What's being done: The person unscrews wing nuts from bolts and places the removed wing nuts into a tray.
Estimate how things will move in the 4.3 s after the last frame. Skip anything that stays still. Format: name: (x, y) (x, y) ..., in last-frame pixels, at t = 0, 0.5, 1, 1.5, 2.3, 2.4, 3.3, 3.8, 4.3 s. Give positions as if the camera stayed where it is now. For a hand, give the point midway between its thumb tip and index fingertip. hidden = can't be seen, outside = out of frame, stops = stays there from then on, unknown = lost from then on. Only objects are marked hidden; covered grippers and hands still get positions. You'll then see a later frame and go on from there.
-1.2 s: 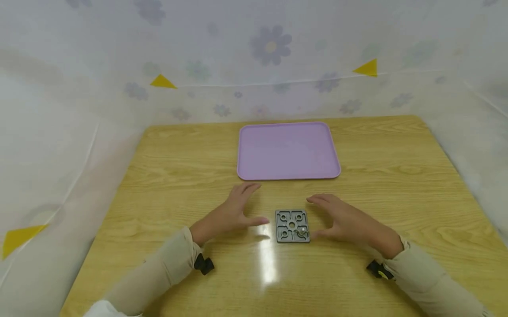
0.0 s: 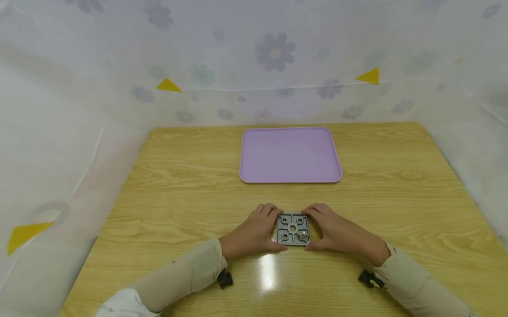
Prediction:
gray square metal plate with bolt: (293, 230) (292, 227) (291, 217) (291, 202) (292, 185) (291, 185) (282, 183) (288, 186) (288, 189)
metal wing nut: (302, 236) (302, 234) (300, 227) (302, 214) (299, 201) (299, 202) (291, 198) (297, 202) hidden
left hand: (288, 230) (287, 229) (286, 215) (288, 199) (296, 178) (296, 179) (286, 178) (292, 187) (293, 190)
right hand: (306, 230) (305, 227) (305, 219) (303, 208) (293, 197) (293, 197) (303, 194) (297, 207) (297, 207)

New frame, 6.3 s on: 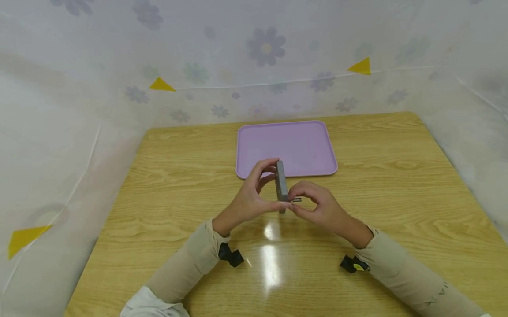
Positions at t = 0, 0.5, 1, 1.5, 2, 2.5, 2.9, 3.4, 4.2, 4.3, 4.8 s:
right hand: (292, 205) (306, 190) (292, 198) (291, 198) (291, 201) (300, 193) (295, 197) (292, 198) (292, 198) (295, 193) (300, 196)

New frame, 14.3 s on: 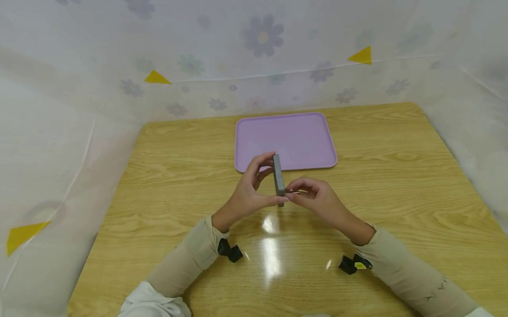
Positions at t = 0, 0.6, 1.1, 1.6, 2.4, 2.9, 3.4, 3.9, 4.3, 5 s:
right hand: (291, 195) (296, 187) (292, 191) (290, 194) (299, 182) (294, 189) (290, 194) (292, 195) (303, 187) (292, 192)

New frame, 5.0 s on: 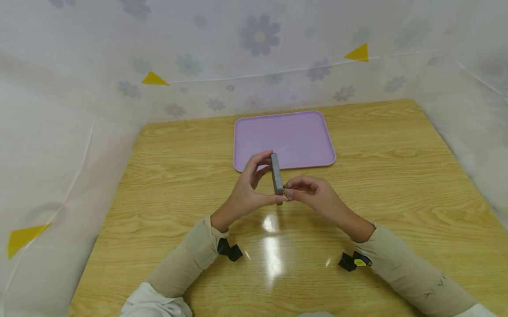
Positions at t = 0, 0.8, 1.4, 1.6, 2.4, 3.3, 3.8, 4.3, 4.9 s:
right hand: (290, 191) (296, 190) (292, 191) (288, 193) (300, 188) (290, 191) (291, 196) (301, 186) (288, 193)

